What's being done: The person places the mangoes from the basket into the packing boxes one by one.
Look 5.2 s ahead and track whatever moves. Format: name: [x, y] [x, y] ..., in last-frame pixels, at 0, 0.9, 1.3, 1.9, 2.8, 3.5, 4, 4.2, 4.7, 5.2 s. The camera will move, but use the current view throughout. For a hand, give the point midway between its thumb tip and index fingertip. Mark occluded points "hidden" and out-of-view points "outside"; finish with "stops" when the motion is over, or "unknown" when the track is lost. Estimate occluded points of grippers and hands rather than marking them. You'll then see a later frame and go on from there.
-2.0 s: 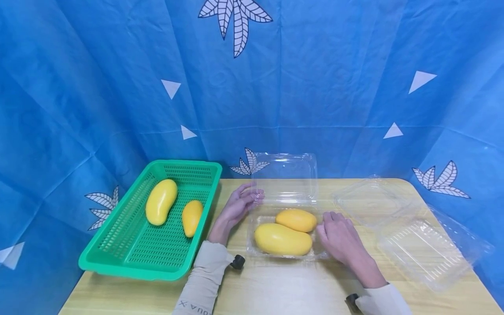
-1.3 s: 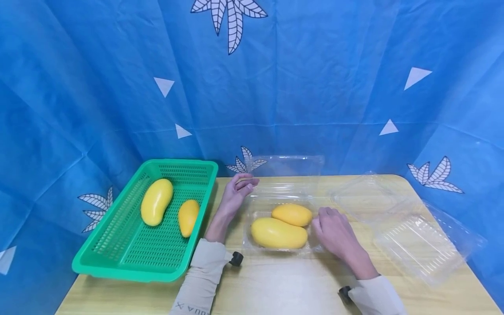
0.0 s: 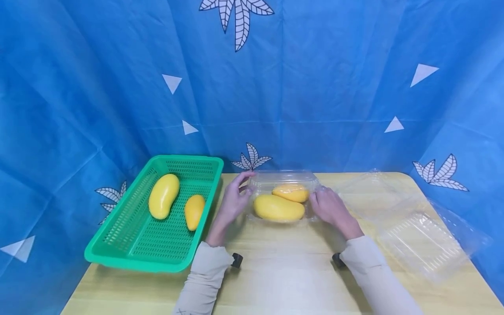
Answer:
left hand: [252, 182] [252, 194] [252, 198] [252, 198] [276, 213] [298, 217] [302, 211] [303, 211] [306, 209] [307, 209]

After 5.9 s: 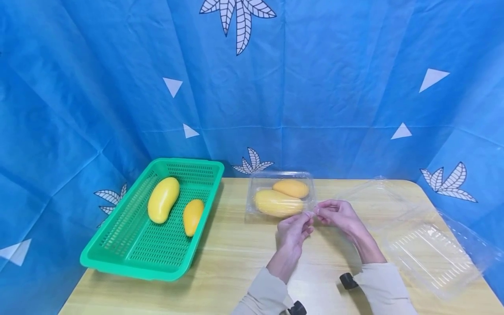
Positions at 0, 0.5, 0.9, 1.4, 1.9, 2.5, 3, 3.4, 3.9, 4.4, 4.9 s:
left hand: [308, 215] [295, 218] [279, 223] [260, 222] [242, 207] [243, 202] [244, 201] [244, 201] stops
right hand: [314, 209] [314, 210] [312, 210] [312, 207] [312, 206] [312, 206] [321, 215] [293, 226] [264, 224] [253, 216] [248, 212]

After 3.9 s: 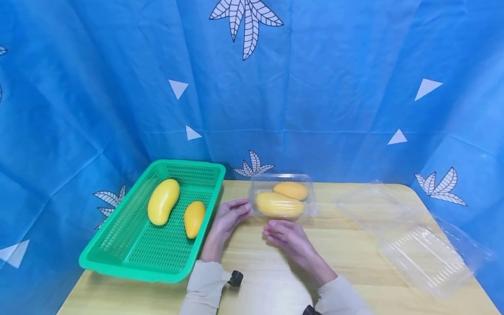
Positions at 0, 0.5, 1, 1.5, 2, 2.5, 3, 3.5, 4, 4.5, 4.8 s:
right hand: [266, 225] [255, 218] [250, 213] [249, 213] [267, 225] [310, 220] [365, 209] [404, 203] [441, 204] [446, 216] [444, 228]

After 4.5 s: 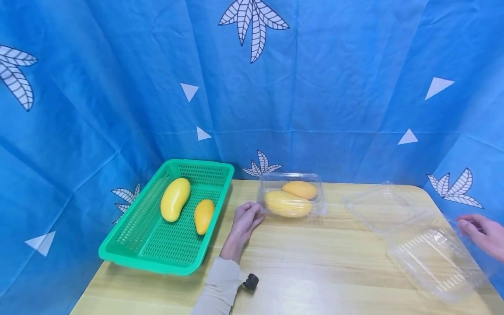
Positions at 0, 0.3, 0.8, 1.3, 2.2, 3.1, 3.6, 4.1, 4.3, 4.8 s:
clear plastic clamshell box with two mangoes: [291, 196] [292, 196] [294, 196] [301, 191] [316, 188] [339, 189] [366, 190] [382, 191] [381, 192] [377, 193]
clear plastic clamshell box: [419, 242] [415, 244] [404, 249] [409, 257] [420, 269] [425, 283] [417, 284] [411, 282] [406, 281] [385, 281]
left hand: [257, 211] [257, 211] [260, 211] [266, 207] [282, 202] [306, 201] [335, 203] [350, 203] [346, 202] [331, 199]
right hand: [459, 219] [458, 230] [461, 252] [467, 268] [485, 290] [494, 308] [487, 311] [482, 311] [477, 311] [449, 308]

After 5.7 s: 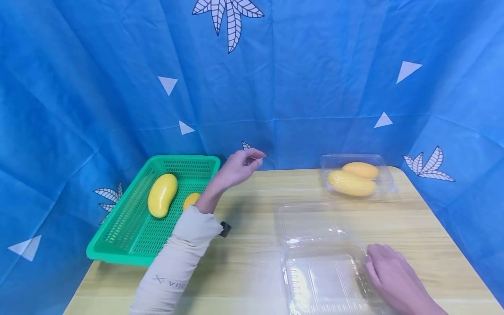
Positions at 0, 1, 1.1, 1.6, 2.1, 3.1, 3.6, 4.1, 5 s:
clear plastic clamshell box: [320, 255] [288, 227] [287, 225] [284, 213] [280, 209] stops
large yellow mango: [161, 195] [161, 195] [161, 195] [161, 195] [161, 195] [165, 196] [164, 196] [166, 188] [168, 176]
left hand: [261, 160] [179, 150] [174, 152] [167, 163] [165, 173] [169, 187] [168, 187] [170, 176] [170, 160]
right hand: [369, 264] [329, 230] [327, 227] [318, 214] [314, 210] stops

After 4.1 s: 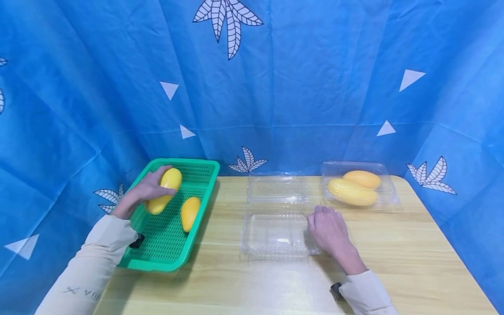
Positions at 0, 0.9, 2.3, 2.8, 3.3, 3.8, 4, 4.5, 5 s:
large yellow mango: [164, 191] [165, 179] [210, 181] [238, 188] [259, 198] [271, 208] [279, 215] [281, 226] [281, 231]
left hand: [169, 179] [168, 163] [212, 169] [238, 179] [260, 189] [271, 199] [277, 205] [282, 221] [282, 228]

